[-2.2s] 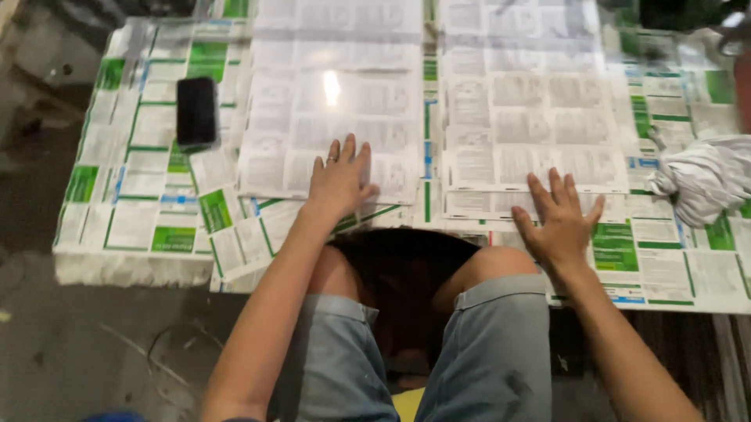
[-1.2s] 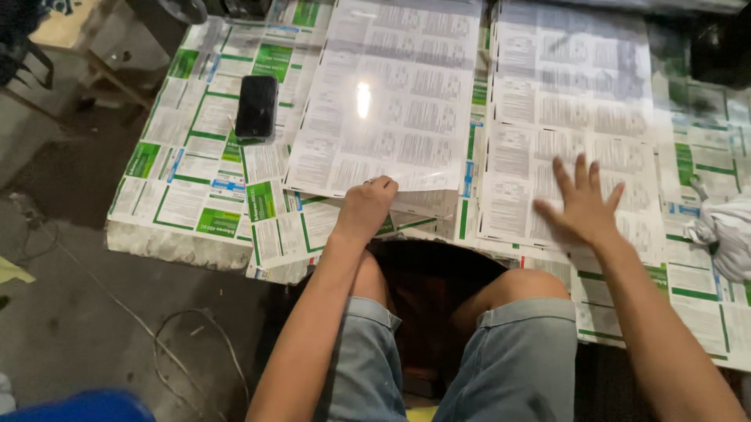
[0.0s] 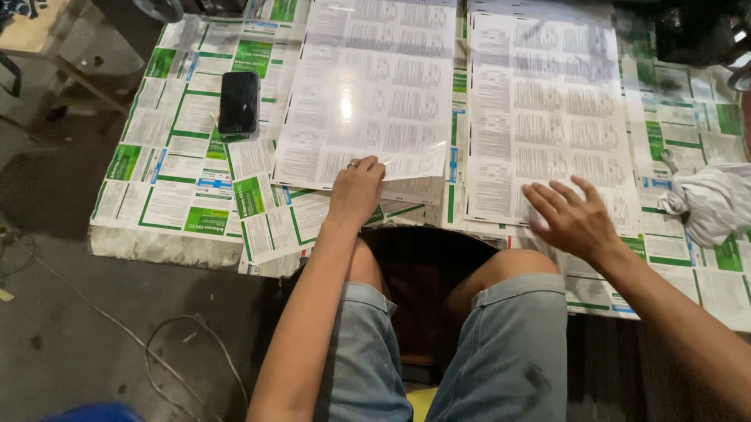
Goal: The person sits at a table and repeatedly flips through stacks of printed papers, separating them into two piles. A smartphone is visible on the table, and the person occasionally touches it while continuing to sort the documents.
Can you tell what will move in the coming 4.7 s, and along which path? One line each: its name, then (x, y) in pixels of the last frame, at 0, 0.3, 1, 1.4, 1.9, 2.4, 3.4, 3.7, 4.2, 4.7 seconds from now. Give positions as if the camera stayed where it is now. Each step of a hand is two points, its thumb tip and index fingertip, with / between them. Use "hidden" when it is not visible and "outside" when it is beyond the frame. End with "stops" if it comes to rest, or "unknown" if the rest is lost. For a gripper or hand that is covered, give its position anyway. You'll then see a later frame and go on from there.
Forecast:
glossy printed sheet: (370, 88) (369, 90) (380, 85) (386, 79) (390, 56) (382, 52) hidden hidden hidden hidden
glossy printed sheet: hidden hidden hidden hidden (408, 131) (408, 131) (375, 101) (366, 107) (360, 114) (365, 113)
white printed sheet: (548, 120) (548, 122) (565, 106) (571, 114) (573, 115) (565, 106) (543, 65) hidden hidden hidden
white printed sheet: hidden hidden hidden hidden hidden hidden (555, 145) (547, 129) stops
left hand: (381, 183)/(380, 175) (380, 183)/(379, 175) (383, 176)/(387, 152) (386, 183)/(385, 158) (391, 151)/(391, 122) (401, 176)/(393, 138) (389, 184)/(396, 175) (390, 179)/(395, 175) stops
right hand: (528, 223)/(522, 190) (529, 223)/(514, 198) (573, 197)/(562, 185) (557, 213)/(557, 202) (551, 215)/(554, 196) (545, 215)/(559, 188) (516, 197)/(532, 143) (531, 221)/(532, 180) (529, 216)/(531, 179) (526, 218)/(528, 181)

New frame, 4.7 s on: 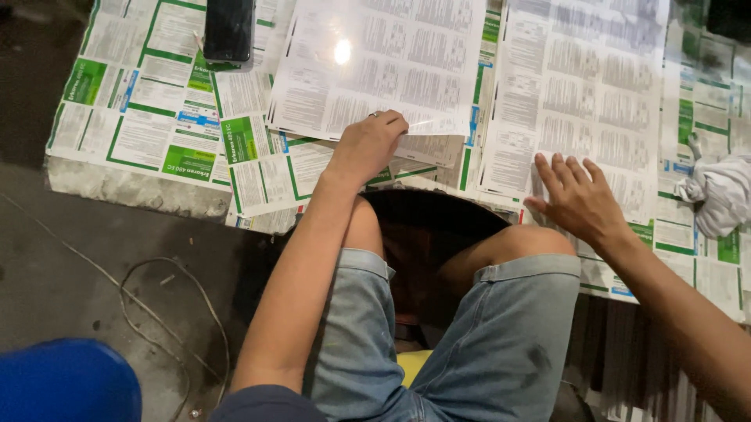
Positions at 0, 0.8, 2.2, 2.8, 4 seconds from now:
glossy printed sheet: (381, 49) (394, 38) (423, 11) outside hidden
glossy printed sheet: hidden hidden hidden (376, 84) (403, 54)
white printed sheet: (577, 100) (583, 122) (599, 122) (590, 104) hidden
left hand: (396, 135)/(400, 132) (390, 137)/(400, 125) (400, 115)/(416, 90) (410, 122)/(407, 81) (397, 134)/(397, 137)
right hand: (531, 197)/(543, 156) (525, 241)/(533, 202) (557, 214)/(559, 194) (558, 205)/(563, 180) (531, 210)/(556, 156)

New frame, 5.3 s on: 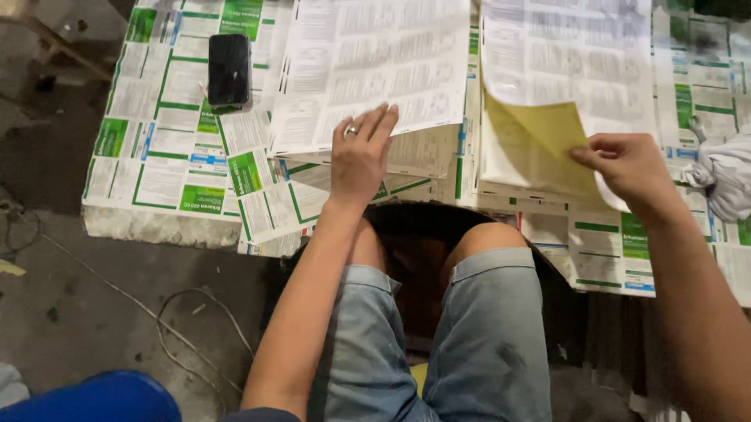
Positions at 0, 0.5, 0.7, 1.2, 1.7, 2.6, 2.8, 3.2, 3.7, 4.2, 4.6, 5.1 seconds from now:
glossy printed sheet: (375, 59) (373, 66) (375, 62) (378, 33) (378, 18) hidden hidden hidden hidden hidden hidden hidden
glossy printed sheet: hidden hidden hidden (396, 100) (396, 100) (352, 69) (349, 69) (351, 79) (348, 79) (353, 72) (380, 54) (391, 33)
white printed sheet: (569, 76) (583, 93) (580, 96) (581, 98) (578, 90) (561, 49) (555, 37) (555, 37) hidden hidden hidden hidden
white printed sheet: hidden hidden hidden hidden hidden hidden hidden (557, 119) (561, 89) (577, 78) (577, 103) (578, 115)
left hand: (387, 141)/(392, 113) (383, 159)/(396, 134) (383, 156)/(396, 132) (389, 100)/(398, 73) (400, 128)/(396, 92) (385, 153)/(386, 149) (384, 153)/(386, 152) (388, 145)/(385, 148) (389, 150)/(388, 139) (383, 148)/(393, 122) (385, 155)/(392, 128) (392, 125)/(394, 99)
right hand: (577, 153)/(581, 160) (564, 188)/(565, 165) (561, 189)/(561, 170) (555, 189)/(560, 167) (545, 186)/(559, 163) (532, 163)/(550, 130) (527, 145)/(547, 109) (510, 166)/(531, 104) (536, 167)/(528, 151) (565, 174)/(563, 155) (563, 189)/(563, 171) (563, 195)/(568, 172)

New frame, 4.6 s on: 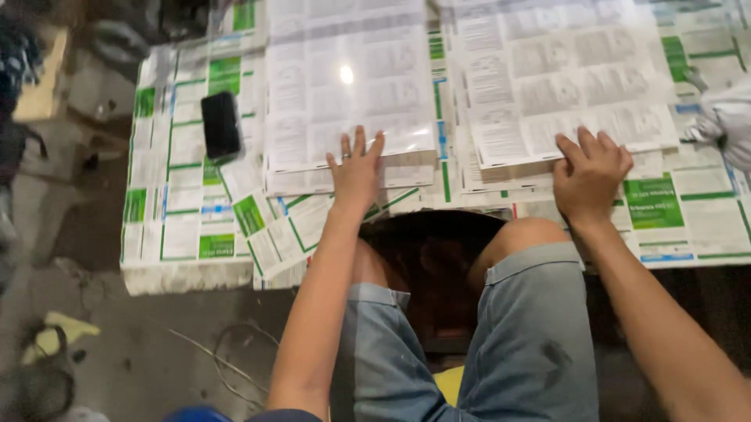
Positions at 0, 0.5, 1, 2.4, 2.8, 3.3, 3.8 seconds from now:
glossy printed sheet: (349, 68) (360, 45) (354, 22) hidden hidden hidden hidden
glossy printed sheet: hidden hidden (352, 112) (343, 98) (345, 92) (353, 80) (356, 86)
white printed sheet: (561, 70) (564, 83) (552, 69) (531, 22) hidden hidden hidden
white printed sheet: hidden hidden hidden (552, 108) (552, 108) (551, 87) (551, 86)
left hand: (380, 161)/(382, 134) (383, 131)/(380, 105) (400, 128)/(390, 97) (384, 176)/(389, 152) (384, 176)/(388, 154) (389, 159)/(392, 148) (391, 159)/(391, 149)
right hand: (566, 161)/(562, 142) (567, 167)/(567, 142) (547, 165)/(554, 136) (525, 141)/(541, 100) (512, 147)/(530, 95) (530, 182)/(532, 144) (530, 170)/(509, 149)

